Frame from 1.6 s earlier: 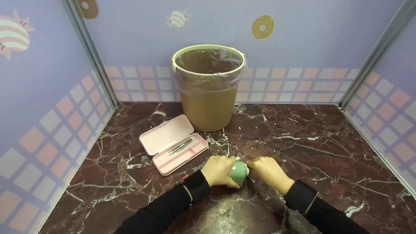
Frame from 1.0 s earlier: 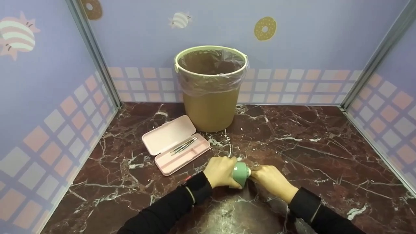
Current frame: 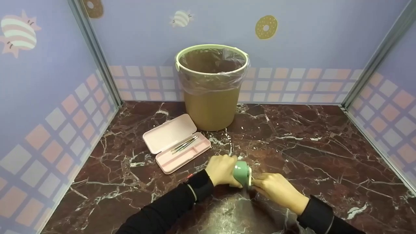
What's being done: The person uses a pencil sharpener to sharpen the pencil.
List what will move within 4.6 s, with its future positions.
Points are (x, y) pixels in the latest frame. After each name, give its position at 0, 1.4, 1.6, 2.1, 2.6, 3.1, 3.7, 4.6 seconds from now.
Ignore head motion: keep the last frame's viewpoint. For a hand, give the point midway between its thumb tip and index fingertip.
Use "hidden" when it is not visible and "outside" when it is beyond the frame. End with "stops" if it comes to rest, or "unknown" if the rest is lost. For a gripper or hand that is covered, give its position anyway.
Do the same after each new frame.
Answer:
right hand: (252, 185) (254, 168) (253, 166) (253, 158) (252, 156) (250, 161) (251, 168) (249, 180)

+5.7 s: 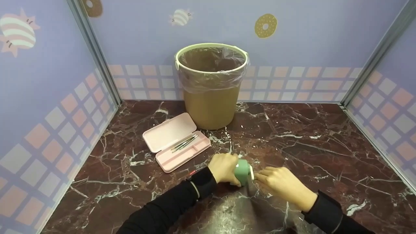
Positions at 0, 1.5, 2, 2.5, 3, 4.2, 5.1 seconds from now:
right hand: (254, 177) (252, 155) (251, 164) (251, 174) (251, 179) (254, 170) (254, 157)

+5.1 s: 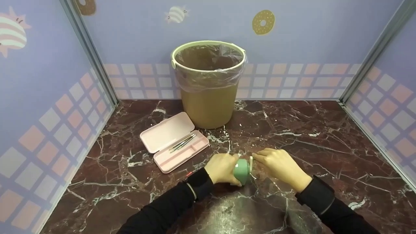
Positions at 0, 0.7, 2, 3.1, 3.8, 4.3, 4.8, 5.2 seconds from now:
right hand: (253, 156) (247, 158) (251, 178) (254, 175) (253, 169) (253, 157) (250, 157) (249, 160)

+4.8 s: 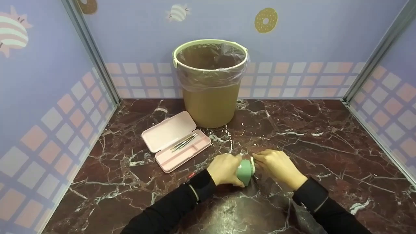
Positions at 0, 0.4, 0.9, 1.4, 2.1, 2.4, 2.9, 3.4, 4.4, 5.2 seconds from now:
right hand: (252, 156) (251, 160) (252, 169) (254, 176) (257, 184) (256, 182) (257, 181) (257, 166) (253, 159) (255, 177)

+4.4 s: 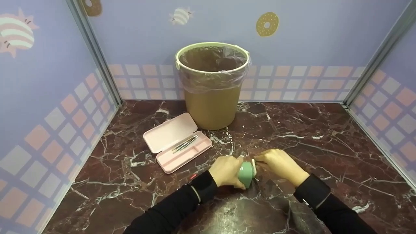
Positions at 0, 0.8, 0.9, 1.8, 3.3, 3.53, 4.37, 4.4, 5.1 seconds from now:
right hand: (254, 161) (256, 179) (256, 181) (258, 186) (254, 163) (255, 167) (257, 181) stops

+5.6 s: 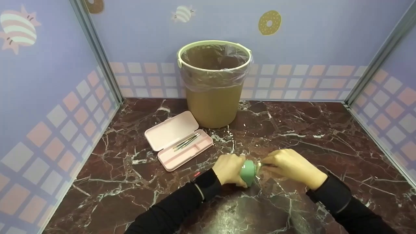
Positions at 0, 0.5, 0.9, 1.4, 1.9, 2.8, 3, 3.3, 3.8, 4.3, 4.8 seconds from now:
right hand: (259, 165) (257, 156) (256, 163) (258, 174) (258, 179) (261, 179) (261, 178) (261, 177) (260, 161) (256, 160) (258, 176)

